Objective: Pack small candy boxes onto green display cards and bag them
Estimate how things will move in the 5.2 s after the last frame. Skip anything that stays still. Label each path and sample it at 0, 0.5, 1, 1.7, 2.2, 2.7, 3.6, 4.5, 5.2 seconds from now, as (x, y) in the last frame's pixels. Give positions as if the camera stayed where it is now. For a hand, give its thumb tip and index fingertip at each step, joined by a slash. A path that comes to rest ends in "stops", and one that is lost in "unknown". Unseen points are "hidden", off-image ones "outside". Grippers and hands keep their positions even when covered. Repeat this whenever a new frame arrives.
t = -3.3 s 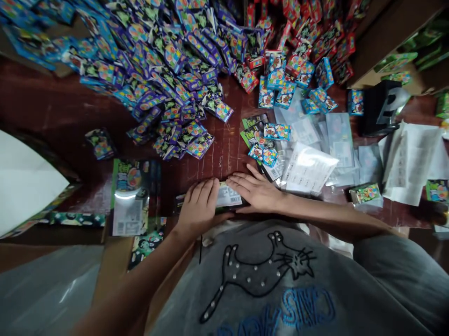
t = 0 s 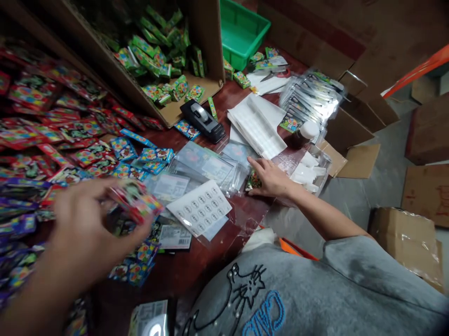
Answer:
green display card in clear bag: (149, 322) (149, 322) (149, 322) (149, 322) (149, 322) (149, 322) (149, 322) (149, 322) outside
blue candy box: (130, 272) (130, 272) (130, 272) (130, 272) (130, 272) (130, 272) (130, 272) (181, 271) (183, 277)
purple candy box: hidden (129, 262) (129, 262) (129, 262) (129, 262) (129, 262) (129, 262) (129, 262) (195, 266)
red candy box: (135, 201) (175, 251) (184, 281) (184, 281) (184, 281) (184, 281) hidden (205, 242) hidden
green candy box: (255, 179) (187, 287) (150, 279) (144, 273) (151, 273) (168, 259) (196, 250) (220, 229) (214, 229)
white sticker sheet: (201, 207) (201, 207) (201, 207) (201, 207) (204, 208) (208, 175) stops
left hand: (173, 236)/(147, 200) (173, 270)/(156, 239) (139, 287)/(133, 288) (135, 284)/(134, 281) (135, 285)/(137, 284) (167, 269)/(154, 263) (205, 260)/(174, 239) (205, 287)/(166, 257) (190, 314)/(150, 299)
right hand: (251, 190)/(247, 158) (205, 289)/(155, 255) (158, 267)/(166, 248) (144, 261)/(152, 253) (210, 187)/(198, 171) (183, 276)/(133, 243) (211, 258)/(173, 237) (223, 256)/(195, 223) (197, 289)/(167, 273)

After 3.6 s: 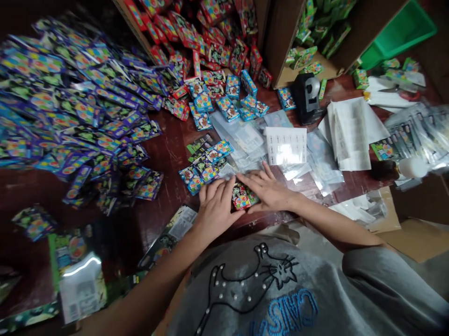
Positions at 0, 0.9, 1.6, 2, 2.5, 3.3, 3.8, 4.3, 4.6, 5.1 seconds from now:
green display card in clear bag: (168, 239) (168, 239) (189, 248) (192, 243) (205, 228) (216, 216) (223, 217) (229, 214) (232, 205) (249, 196)
blue candy box: (192, 179) (227, 203) (226, 208) (227, 203) (232, 211) (240, 204) hidden hidden hidden hidden
purple candy box: (208, 172) (208, 172) (239, 207) (241, 209) (244, 211) hidden hidden hidden hidden hidden
red candy box: hidden (258, 195) hidden hidden hidden (254, 200) (249, 206) hidden hidden hidden
green candy box: (243, 196) (270, 194) (269, 190) (273, 191) (271, 191) (262, 198) (257, 203) (259, 195) (259, 191) (248, 169)
left hand: (241, 209)/(234, 176) (232, 228)/(225, 185) (210, 238)/(196, 205) (210, 237)/(192, 204) (219, 231)/(209, 198) (226, 223)/(220, 194) (234, 223)/(227, 194) (236, 219)/(231, 191) (241, 212)/(233, 183) (239, 185)/(234, 172)
right hand: (246, 211)/(235, 175) (260, 217)/(253, 176) (229, 224)/(217, 197) (229, 223)/(220, 194) (240, 230)/(223, 193) (249, 222)/(237, 183) (250, 223)/(236, 190) (263, 210)/(250, 181) (262, 210)/(250, 177) (253, 176)/(246, 164)

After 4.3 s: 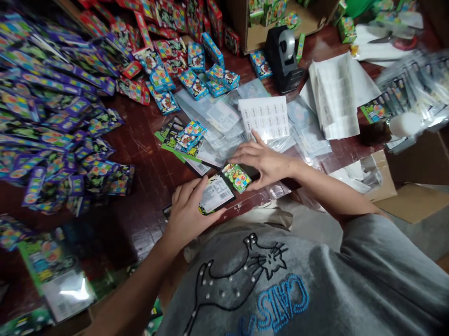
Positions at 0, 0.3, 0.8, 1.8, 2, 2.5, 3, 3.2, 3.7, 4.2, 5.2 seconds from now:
green display card in clear bag: (203, 200) (204, 191) (220, 181) (217, 191) (217, 189) (219, 187) (217, 182) stops
green candy box: (237, 177) (236, 172) (219, 149) hidden hidden hidden hidden hidden hidden hidden hidden
white sticker sheet: (265, 119) (265, 119) (265, 119) (265, 119) (265, 119) (265, 119) (261, 123) (263, 118) (262, 113) (265, 108) (275, 113)
left hand: (219, 205)/(209, 176) (221, 197)/(206, 167) (212, 168)/(207, 155) (197, 164)/(196, 161) (202, 161)/(201, 163) (206, 164)/(204, 166) (250, 117)/(249, 102) (246, 109)/(244, 106) (242, 102)/(238, 108) (249, 92)/(243, 104) (257, 103)/(251, 112)
right hand: (243, 192)/(226, 163) (241, 192)/(224, 159) (223, 156)/(215, 144) (220, 164)/(213, 158) (214, 159)/(221, 161) (235, 153)/(230, 147) (268, 113)/(270, 103) (278, 105)/(278, 103) (278, 97)/(281, 101) (281, 90)/(278, 109) (293, 100)/(289, 106)

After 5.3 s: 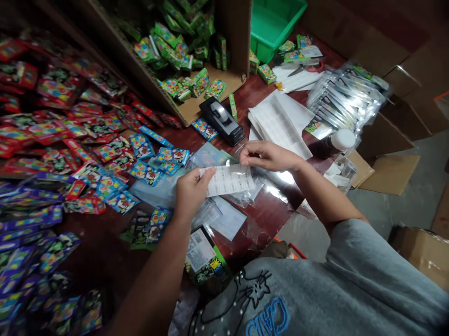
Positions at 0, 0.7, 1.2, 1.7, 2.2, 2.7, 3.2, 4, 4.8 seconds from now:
green display card in clear bag: (206, 259) (207, 271) (208, 278) (152, 266) (212, 267) (215, 267) (217, 269) (218, 274) (153, 315)
left hand: (216, 170)/(215, 174) (179, 263)/(183, 256) (177, 276)/(175, 271) (110, 314)/(71, 312) (188, 278)/(169, 265) (182, 265)/(179, 255) (186, 261)/(187, 257) (196, 263)/(198, 260) (177, 321)/(108, 329)
right hand: (241, 164)/(243, 165) (181, 262)/(151, 247) (181, 263)/(146, 259) (201, 251)/(207, 196) (196, 260)/(203, 215) (205, 251)/(201, 204) (198, 260)/(198, 198) (206, 272)/(207, 258) (119, 319)/(127, 308)

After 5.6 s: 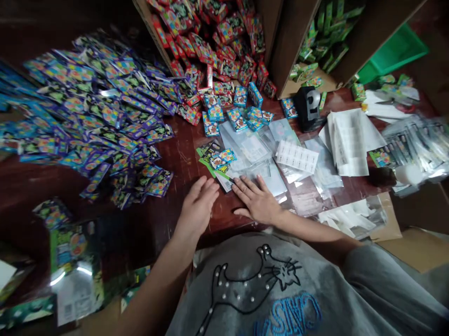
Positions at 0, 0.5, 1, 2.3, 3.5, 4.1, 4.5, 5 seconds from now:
green display card in clear bag: (219, 164) (224, 164) (207, 195) (216, 197) (203, 200) stops
blue candy box: (223, 160) (232, 150) (238, 147) (238, 147) (265, 149) (209, 180) stops
red candy box: hidden hidden hidden hidden hidden hidden (246, 70) (255, 114)
green candy box: hidden hidden hidden hidden hidden hidden (305, 77) (318, 113)
left hand: (218, 183)/(212, 177) (225, 147)/(217, 152) (201, 183)/(201, 184) (212, 207)/(214, 203) unknown
right hand: (233, 213)/(231, 188) (226, 175)/(217, 160) (204, 172)/(189, 163) unknown

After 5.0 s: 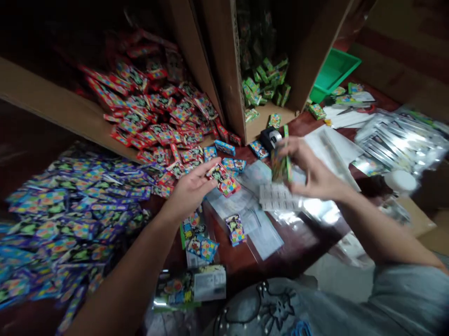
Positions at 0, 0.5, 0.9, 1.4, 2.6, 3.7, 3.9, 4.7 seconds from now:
green display card in clear bag: (191, 287) (191, 287) (191, 287) (191, 287) (205, 316) (220, 303) (217, 302) (220, 305)
blue candy box: (202, 247) (202, 247) (202, 247) (204, 242) (243, 276) (255, 281) (249, 275) (252, 279)
purple candy box: (236, 230) (236, 230) (236, 230) (260, 246) stops
red candy box: (224, 179) (272, 239) stops
green candy box: (281, 163) (292, 241) (304, 239) (298, 245) stops
left hand: (218, 180)/(220, 160) (265, 242)/(267, 215) (229, 258)/(227, 220) (254, 264)/(254, 219) (230, 313)/(211, 282) (238, 304)/(231, 276) (237, 306)/(229, 278) (237, 317)/(230, 278)
right hand: (281, 178)/(278, 154) (295, 264)/(290, 220) (296, 245)/(300, 226) (298, 257)/(299, 229) (248, 300)/(222, 277) (259, 316)/(245, 291) (260, 320)/(247, 276) (270, 321)/(244, 269)

